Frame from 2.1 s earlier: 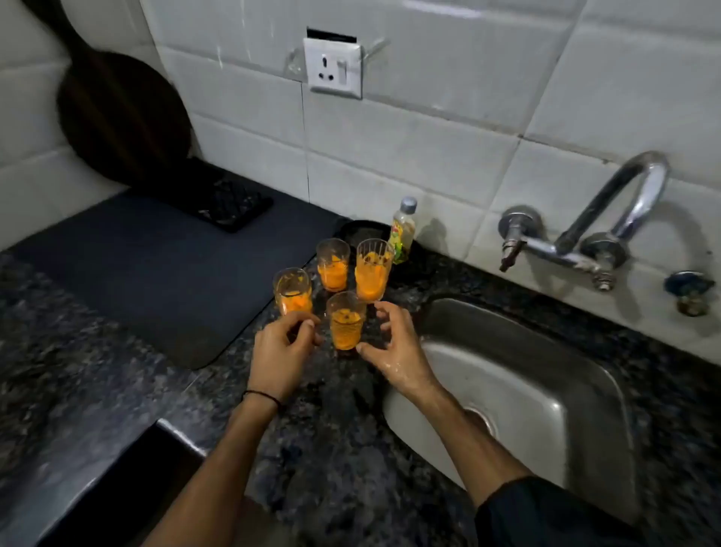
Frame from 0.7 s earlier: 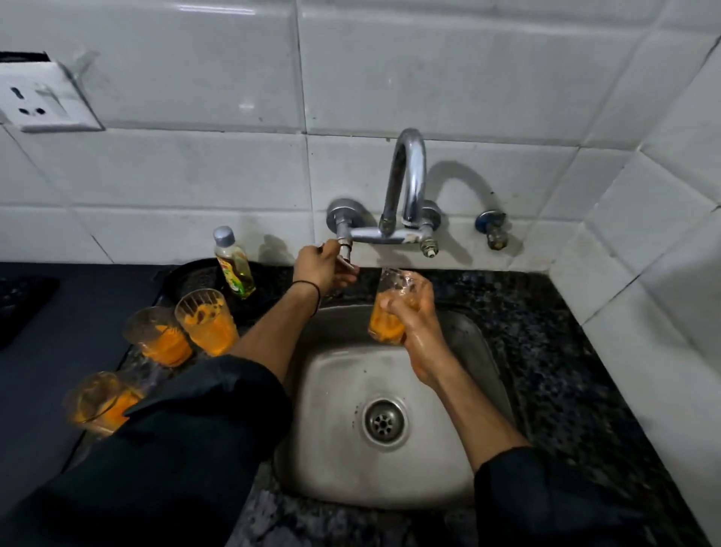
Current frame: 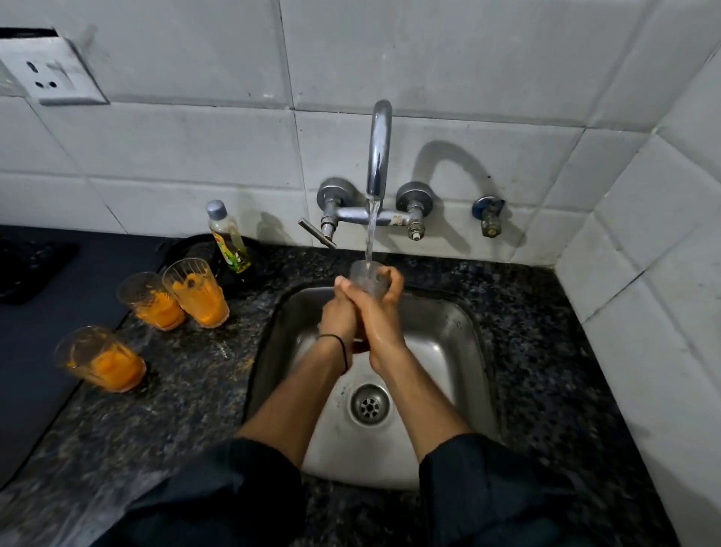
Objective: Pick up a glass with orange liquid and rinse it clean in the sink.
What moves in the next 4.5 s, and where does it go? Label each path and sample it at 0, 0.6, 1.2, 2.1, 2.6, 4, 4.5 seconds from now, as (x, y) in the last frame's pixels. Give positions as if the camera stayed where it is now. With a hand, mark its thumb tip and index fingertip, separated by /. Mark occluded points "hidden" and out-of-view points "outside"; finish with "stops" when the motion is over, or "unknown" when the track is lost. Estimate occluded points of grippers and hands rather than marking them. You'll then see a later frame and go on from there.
small clear drinking glass: (367, 291) (372, 316) (363, 310) (349, 313) (355, 297) (359, 299) (363, 303)
left hand: (344, 276)/(371, 293) (366, 286)/(371, 279) (368, 288)/(356, 277) (338, 295)/(355, 304) (351, 283)/(368, 286) (351, 282)/(375, 303) (350, 295)/(370, 299)
right hand: (340, 281)/(369, 269) (375, 266)/(374, 283) (382, 259)/(359, 286) (336, 303)/(349, 305) (363, 317)/(351, 304) (354, 315)/(346, 302) (354, 321)/(347, 308)

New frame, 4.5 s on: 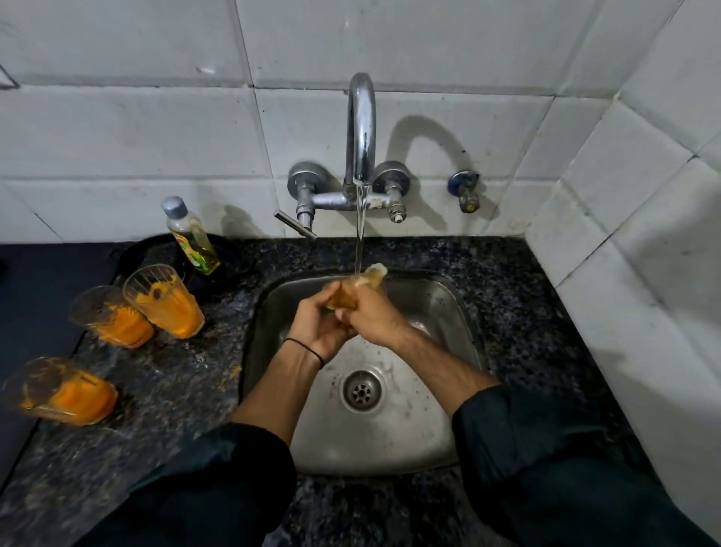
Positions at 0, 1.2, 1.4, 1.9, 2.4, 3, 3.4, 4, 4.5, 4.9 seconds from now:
left hand: (336, 286)/(358, 288) (330, 289)/(354, 289) (327, 274)/(356, 287) (334, 282)/(356, 285) (357, 296)/(340, 271) (357, 299)/(363, 295) (363, 309)/(340, 282) (377, 306)/(380, 295) (368, 315)/(342, 278) (367, 312)/(342, 274)
right hand: (343, 312)/(335, 300) (344, 315)/(331, 298) (350, 313)/(335, 306) (335, 310)/(327, 300) (374, 271)/(349, 288) (371, 250)/(372, 279) (333, 265)/(347, 294) (344, 246)/(348, 258) (335, 254)/(346, 276) (330, 259)/(341, 280)

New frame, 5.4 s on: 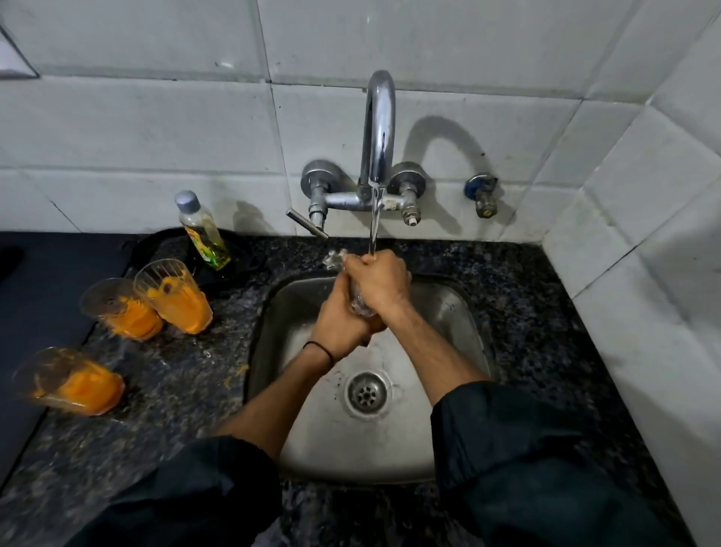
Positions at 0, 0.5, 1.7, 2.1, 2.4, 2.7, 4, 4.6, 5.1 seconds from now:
left hand: (383, 317)/(363, 277) (381, 296)/(384, 293) (334, 259)/(358, 279) (361, 257)/(369, 270) (368, 282)/(360, 256) (339, 260)/(373, 280) (391, 267)/(370, 279) (383, 267)/(362, 284) (387, 259)/(367, 279)
right hand: (346, 253)/(353, 281) (360, 255)/(360, 270) (357, 275)/(363, 261) (393, 257)/(364, 268) (381, 248)/(375, 265) (374, 266)/(369, 264) (347, 314)/(352, 298) (344, 320)/(351, 294) (350, 308)/(374, 278)

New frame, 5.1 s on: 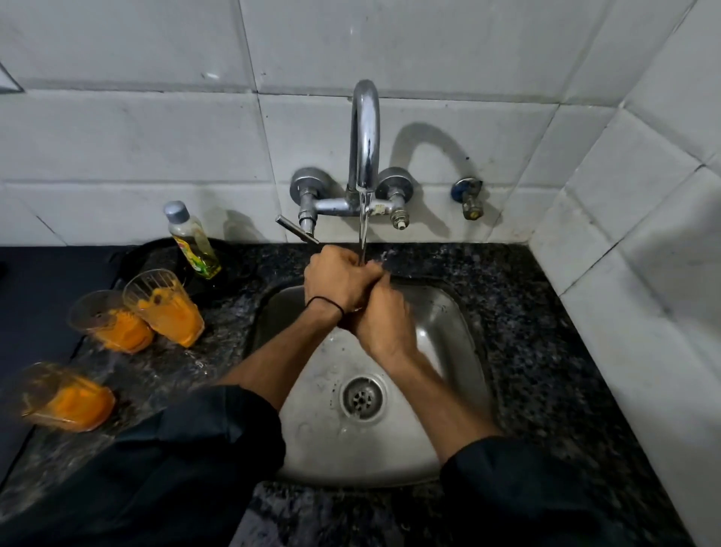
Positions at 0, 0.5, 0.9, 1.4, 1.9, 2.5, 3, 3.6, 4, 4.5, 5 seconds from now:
small clear drinking glass: (354, 312) (356, 313) (377, 321) (367, 312) (365, 304) (367, 300) (366, 294) (370, 292) (371, 291) (363, 303) (357, 304)
left hand: (377, 263)/(358, 283) (382, 269)/(366, 285) (385, 296)/(377, 310) (332, 337)/(364, 331) (322, 326)/(356, 325) (372, 333)/(374, 326) (352, 322)/(361, 317) (359, 319)/(368, 312) (357, 326)/(367, 331) (367, 278)/(374, 280) (334, 273)/(360, 280)
right hand: (342, 312)/(365, 281) (347, 313)/(371, 285) (352, 328)/(363, 309) (362, 343)/(349, 299) (358, 338)/(346, 300) (350, 286)/(342, 292) (357, 320)/(346, 290) (355, 325)/(348, 282) (367, 328)/(354, 286) (368, 261)/(334, 282) (382, 257)/(350, 275)

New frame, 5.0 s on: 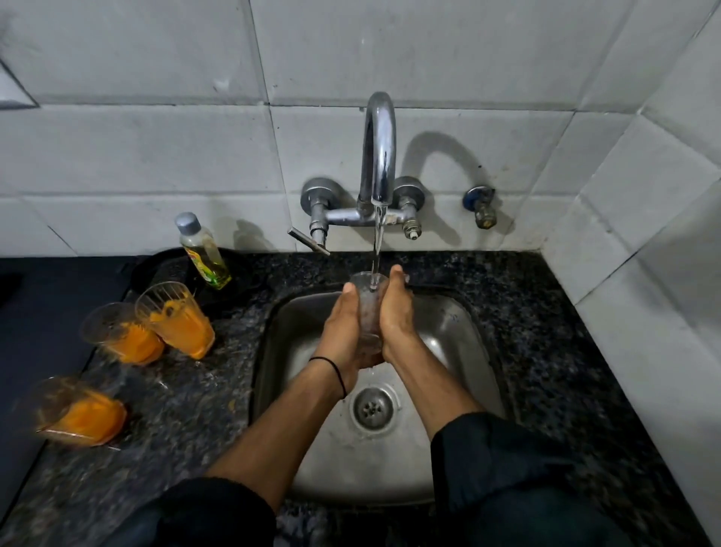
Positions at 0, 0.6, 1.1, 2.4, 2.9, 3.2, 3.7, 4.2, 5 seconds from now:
small clear drinking glass: (370, 316) (357, 319) (358, 300) (376, 306) (350, 321) (365, 305) (370, 291) (363, 298) (371, 288)
left hand: (346, 284)/(372, 291) (359, 296)/(370, 313) (341, 288)/(363, 291) (364, 288)/(379, 288) (337, 304)/(353, 308) (357, 296)/(375, 304) (336, 233)/(333, 237) (331, 257)/(303, 234) (395, 272)/(371, 266)
right hand: (395, 268)/(362, 286) (365, 341)/(341, 334) (346, 324)/(330, 314) (374, 284)/(364, 289) (337, 309)/(346, 327) (378, 324)/(361, 322) (369, 307)/(358, 296) (358, 316)/(354, 312) (352, 307)/(347, 292)

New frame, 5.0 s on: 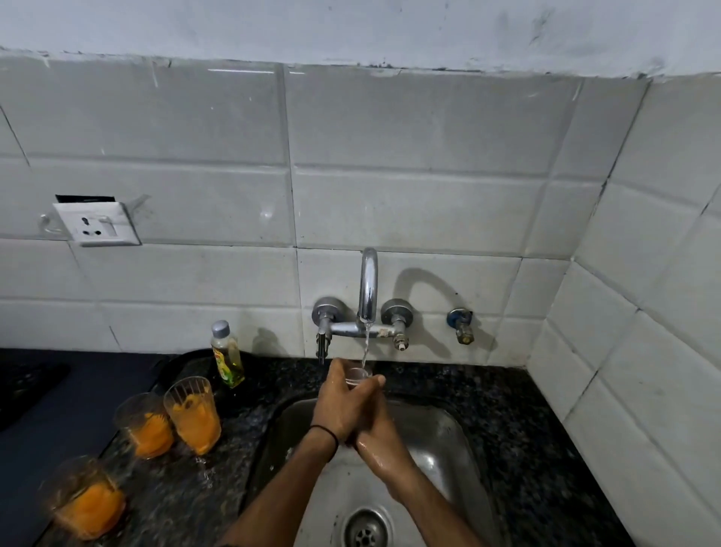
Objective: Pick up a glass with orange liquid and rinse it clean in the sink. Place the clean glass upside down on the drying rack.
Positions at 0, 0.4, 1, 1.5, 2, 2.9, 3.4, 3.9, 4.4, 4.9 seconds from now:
small clear drinking glass: (358, 388) (362, 408) (376, 421) (364, 437) (153, 376) outside outside stops
left hand: (380, 377)/(361, 371) (377, 406)/(365, 380) (364, 431)/(365, 408) (332, 450)/(342, 436) (71, 397)/(90, 386) outside outside outside outside/(14, 500) outside/(53, 523)
right hand: (344, 406)/(341, 394) (340, 435)/(352, 403) (353, 455)/(366, 416) (326, 459)/(356, 424) (136, 364)/(135, 377) outside outside outside/(5, 337) (57, 445)/(70, 436) (22, 541)/(77, 475)

